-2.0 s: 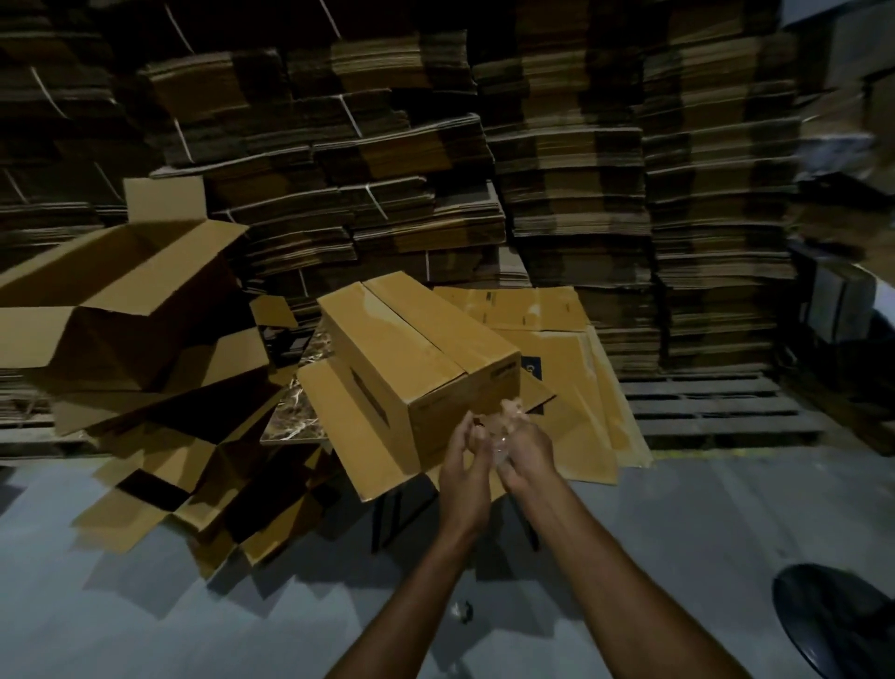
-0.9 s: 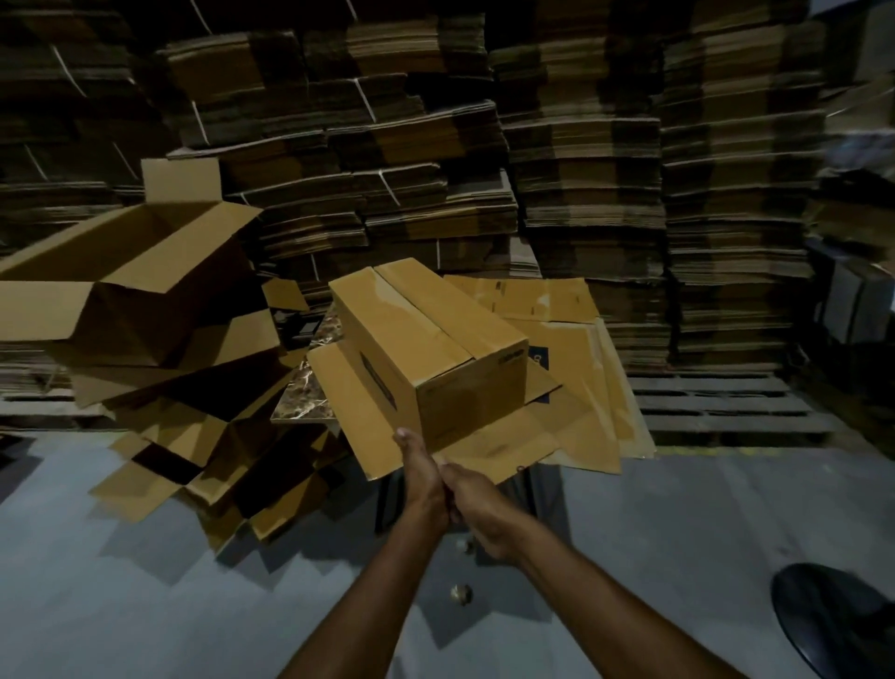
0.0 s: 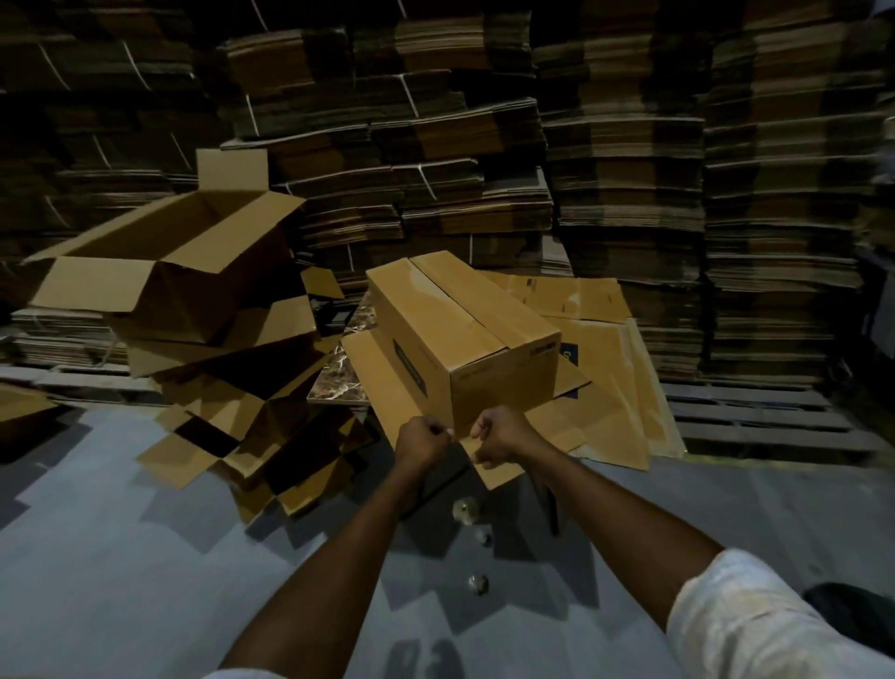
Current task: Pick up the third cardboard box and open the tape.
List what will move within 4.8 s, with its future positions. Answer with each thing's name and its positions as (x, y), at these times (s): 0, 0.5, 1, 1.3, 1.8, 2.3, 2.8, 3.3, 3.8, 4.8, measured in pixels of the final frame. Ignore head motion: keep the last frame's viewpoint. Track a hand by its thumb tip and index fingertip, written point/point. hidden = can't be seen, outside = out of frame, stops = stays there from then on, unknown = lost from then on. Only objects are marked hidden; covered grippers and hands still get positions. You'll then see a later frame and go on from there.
brown Crompton cardboard box: (461, 353) (470, 345) (473, 336) (474, 341) (486, 350) (470, 355) (450, 359) (452, 359) (453, 358) (414, 357)
left hand: (450, 434)/(451, 439) (479, 362)/(447, 347) (517, 354)/(459, 331) (506, 361)/(454, 333) (495, 353)/(470, 331) (477, 317)/(463, 330) (426, 359)/(397, 386) (441, 341)/(423, 330) (472, 321)/(457, 339) (398, 411)/(397, 406)
right hand: (479, 459)/(477, 439) (505, 362)/(514, 335) (520, 357)/(532, 329) (525, 351)/(535, 338) (575, 326)/(589, 329) (540, 329)/(543, 348) (526, 336)/(529, 354) (533, 338)/(526, 356) (550, 315)/(541, 349) (502, 359)/(473, 342)

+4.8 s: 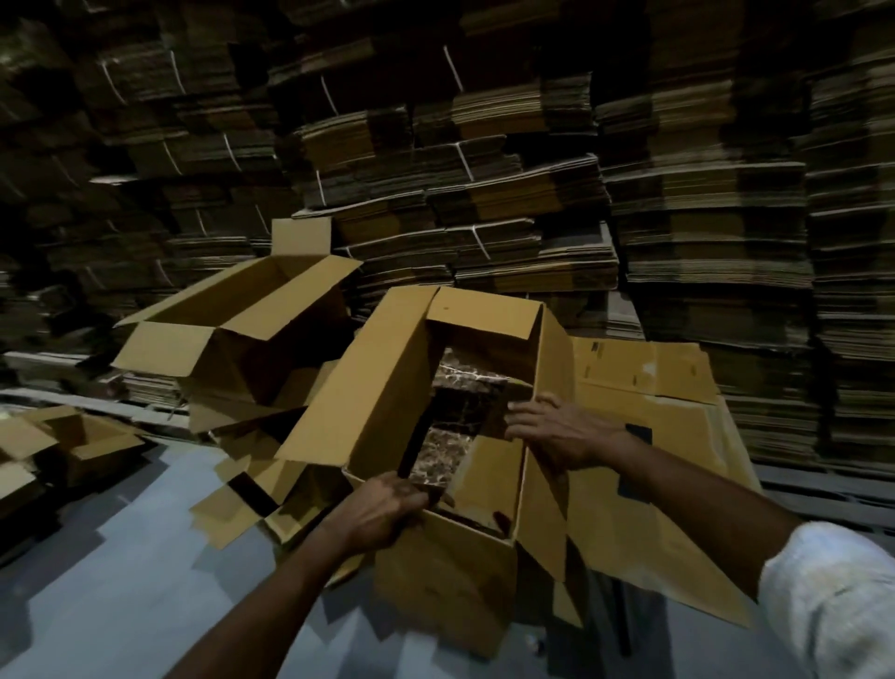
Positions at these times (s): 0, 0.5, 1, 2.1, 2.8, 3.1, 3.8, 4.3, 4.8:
brown Crompton cardboard box: (445, 448) (548, 455) (543, 459) (493, 443) (432, 411) (493, 397) (645, 366) (677, 365) (713, 258)
left hand: (418, 520)/(417, 514) (452, 468)/(461, 457) (479, 471)/(487, 450) (536, 324)/(535, 350) (569, 287)/(567, 283) (600, 317)/(596, 315) (622, 372)/(573, 401) (701, 535)/(670, 448) (719, 374)/(731, 334)
right hand: (546, 460)/(512, 436) (571, 459)/(564, 444) (633, 423)/(643, 429) (671, 422)/(660, 403) (664, 424)/(653, 409) (845, 341)/(728, 380) (833, 451)/(829, 429) outside outside

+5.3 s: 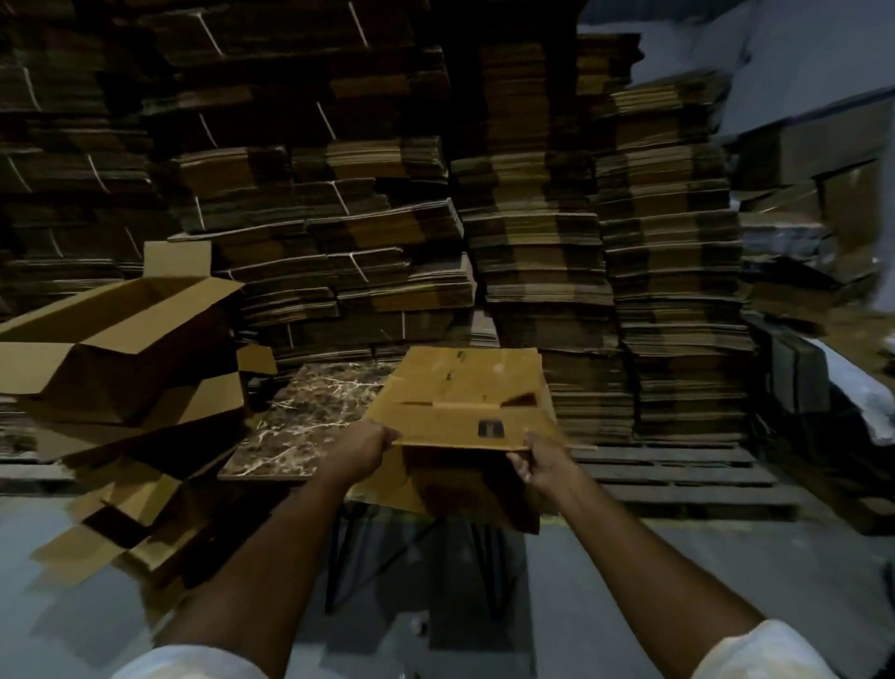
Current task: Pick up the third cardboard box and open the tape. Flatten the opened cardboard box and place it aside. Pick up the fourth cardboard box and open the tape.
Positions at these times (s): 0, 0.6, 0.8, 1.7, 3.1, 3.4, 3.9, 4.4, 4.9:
brown Crompton cardboard box: (461, 406) (439, 408) (441, 411) (462, 418) (480, 444) stops
brown Crompton cardboard box: (112, 336) (112, 336) (112, 336) (112, 336) (112, 336) (112, 336) (121, 347) (127, 343) (186, 319)
left hand: (381, 444)/(401, 446) (368, 461)/(383, 455) (372, 476)/(377, 464) (380, 505)/(394, 478) (306, 465)/(301, 466) (229, 413)/(225, 418) (106, 337)/(81, 317) (96, 322)/(97, 321) (150, 301)/(131, 301)
right hand: (523, 433)/(516, 440) (488, 465)/(488, 470) (480, 475)/(480, 484) (519, 506)/(508, 516) (362, 438)/(372, 446) (277, 402)/(281, 406) (136, 337)/(143, 315) (129, 347)/(136, 311) (126, 347)/(173, 292)

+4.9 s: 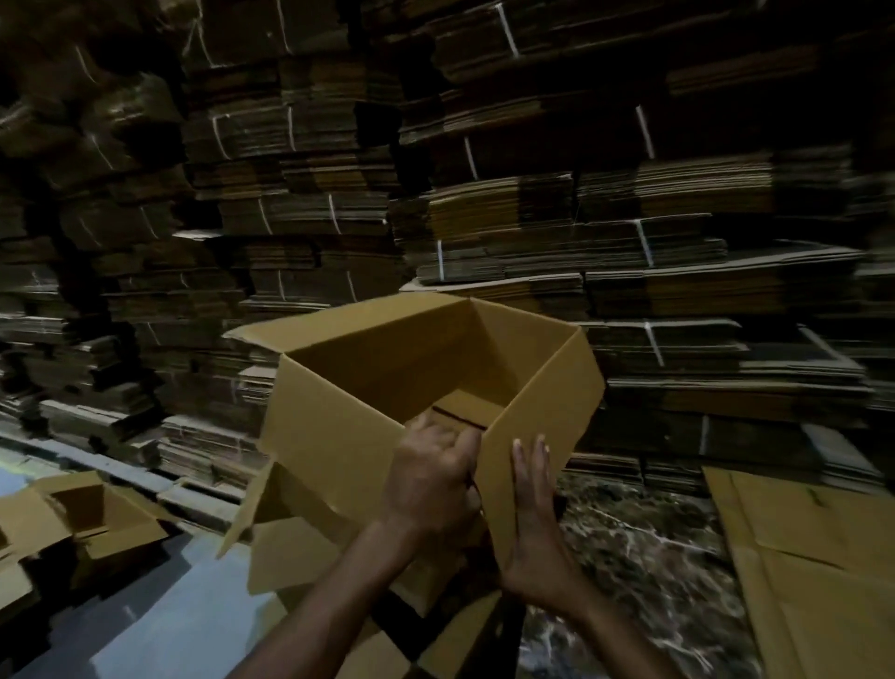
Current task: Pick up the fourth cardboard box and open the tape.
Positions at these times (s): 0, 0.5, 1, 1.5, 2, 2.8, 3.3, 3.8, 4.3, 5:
brown Crompton cardboard box: (427, 406) outside outside (886, 607) outside outside (890, 587) (888, 582) stops
left hand: (495, 462)/(471, 464) (863, 506)/(855, 487) outside outside outside outside outside/(813, 672) outside/(827, 671) (825, 676)/(831, 662) (827, 675)/(829, 654)
right hand: (452, 556)/(522, 437) outside outside outside outside outside outside outside outside outside

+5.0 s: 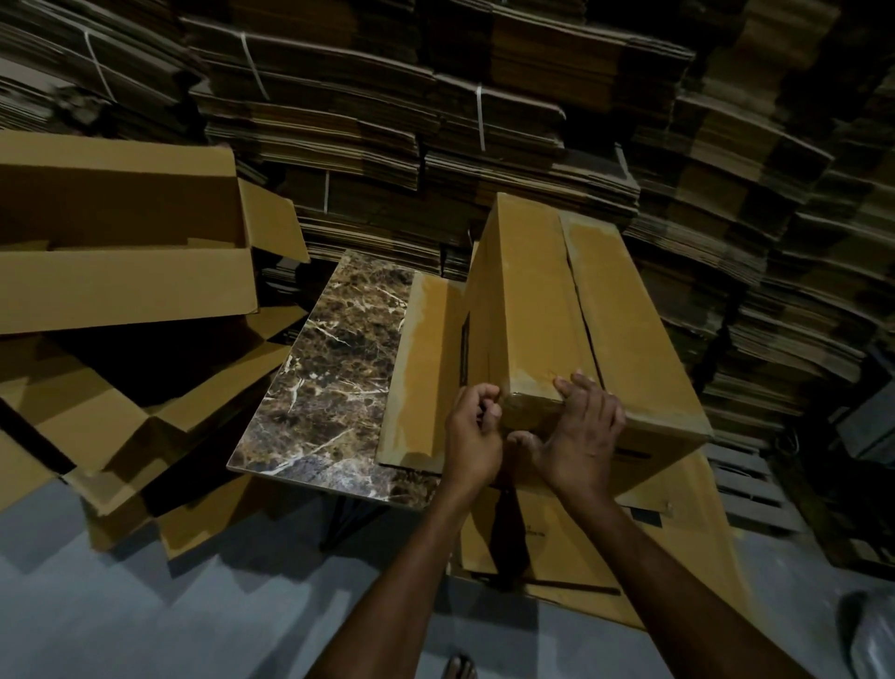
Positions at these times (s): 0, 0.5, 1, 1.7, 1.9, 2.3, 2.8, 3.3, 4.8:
brown Crompton cardboard box: (573, 343) (575, 342) (575, 346) (577, 351) (576, 353) (579, 350) (577, 350) (576, 352) (605, 382)
strip of clear tape: hidden hidden hidden hidden hidden hidden (549, 400) (538, 402) (756, 454)
left hand: (492, 403)/(499, 390) (489, 393)/(501, 399) (484, 397)/(497, 408) (491, 394)/(503, 399) (490, 404)/(502, 409) (492, 396)/(501, 394) (493, 391)/(500, 402) (500, 400)/(499, 415) (537, 421)/(534, 397)
right hand: (516, 439)/(563, 386) (517, 440)/(563, 385) (514, 439)/(558, 384) (514, 442)/(559, 387) (514, 441)/(558, 385) (513, 440)/(558, 387) (510, 439)/(558, 387) (510, 440)/(557, 384) (807, 457)/(778, 454)

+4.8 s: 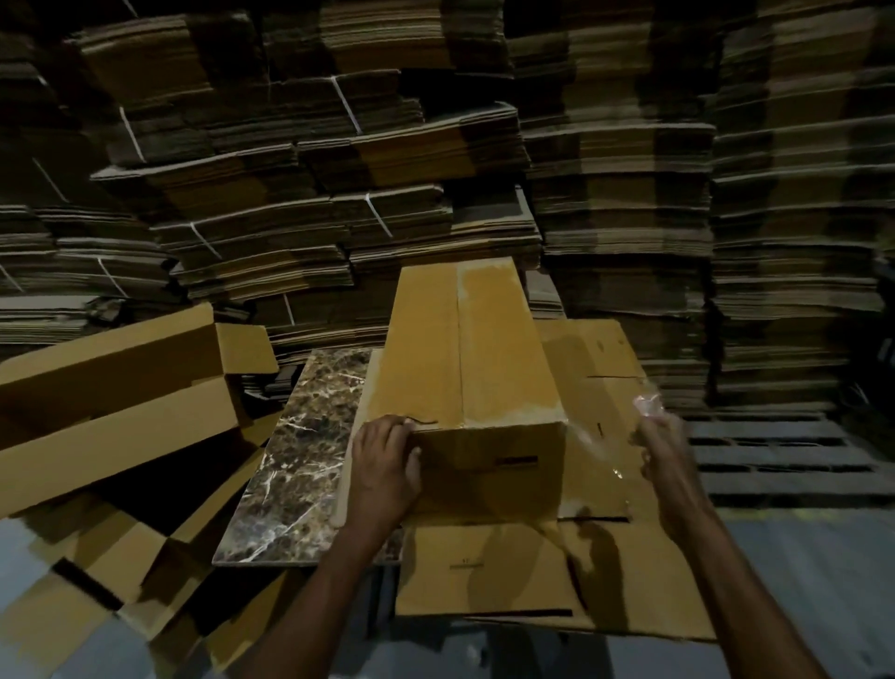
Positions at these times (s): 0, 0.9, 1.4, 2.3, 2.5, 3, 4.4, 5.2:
strip of clear tape: (629, 423) (567, 515) hidden hidden hidden hidden hidden hidden
long strip of clear tape: (461, 344) (461, 344) (461, 344) (461, 344) (461, 344) (461, 344) (477, 411) (479, 398)
left hand: (414, 449)/(409, 430) (461, 491)/(455, 475) (477, 482)/(470, 477) (482, 468)/(474, 465) (485, 468)/(476, 463) (479, 486)/(469, 482) (456, 441)/(434, 441) (508, 484)/(513, 430)
right hand: (633, 413)/(630, 417) (572, 506)/(566, 490) (559, 437)/(547, 415) (546, 454)/(523, 409) (546, 453)/(523, 407) (547, 454)/(522, 408) (484, 406)/(493, 423) (482, 394)/(477, 410)

